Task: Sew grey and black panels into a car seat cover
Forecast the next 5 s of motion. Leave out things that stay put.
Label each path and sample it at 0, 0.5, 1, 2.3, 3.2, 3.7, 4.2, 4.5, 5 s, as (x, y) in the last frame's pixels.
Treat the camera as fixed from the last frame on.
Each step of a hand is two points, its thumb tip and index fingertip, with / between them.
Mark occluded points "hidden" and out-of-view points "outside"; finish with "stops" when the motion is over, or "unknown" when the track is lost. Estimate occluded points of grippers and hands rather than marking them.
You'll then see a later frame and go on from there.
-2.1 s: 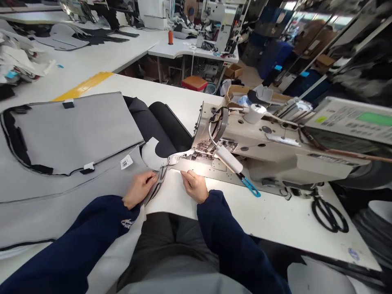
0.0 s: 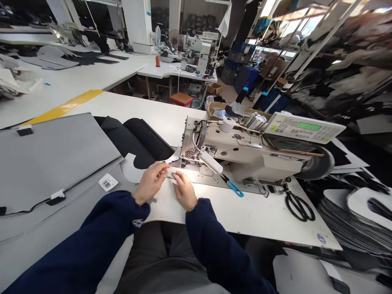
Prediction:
grey and black car seat cover: (61, 180) (44, 176) (4, 205) (45, 187) (77, 168) (80, 178) (123, 146) (135, 140) (136, 140)
left hand: (167, 172)/(171, 168) (123, 169)/(129, 163) (82, 194)/(79, 187) (147, 171)/(145, 177) (149, 172)/(152, 175) (153, 176)/(158, 175) (176, 163)/(176, 168) (182, 161)/(179, 166) (181, 162)/(178, 166)
right hand: (175, 184)/(171, 175) (184, 196)/(178, 188) (147, 205)/(131, 202) unknown

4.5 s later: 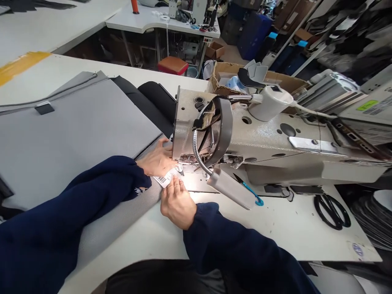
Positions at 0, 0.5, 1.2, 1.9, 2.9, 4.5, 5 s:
grey and black car seat cover: (89, 139) (89, 140) (79, 153) (80, 154) (79, 152) hidden (25, 159)
left hand: (176, 163)/(172, 170) (174, 165)/(170, 170) (170, 178)/(169, 179) (175, 179)/(173, 179) (176, 179)/(172, 182) unknown
right hand: (164, 194)/(165, 185) (165, 195)/(164, 185) (158, 204)/(158, 192) (158, 204)/(158, 191) (160, 202)/(161, 194) unknown

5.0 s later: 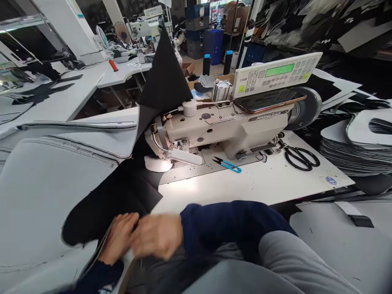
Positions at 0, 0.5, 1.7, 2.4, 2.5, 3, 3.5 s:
grey and black car seat cover: (80, 180) (81, 161) (104, 176) (104, 183) (104, 183) (109, 184) (113, 185)
left hand: (140, 223)/(135, 231) (145, 178)/(151, 172) (166, 178)/(168, 179) (171, 179)/(171, 179) (171, 179)/(171, 179) (170, 178)/(171, 181) (167, 171)/(168, 178)
right hand: (142, 243)/(134, 244) (149, 204)/(149, 201) (187, 191)/(174, 197) (190, 186)/(179, 194) (189, 187)/(179, 195) (182, 190)/(179, 191) (177, 193)/(177, 189)

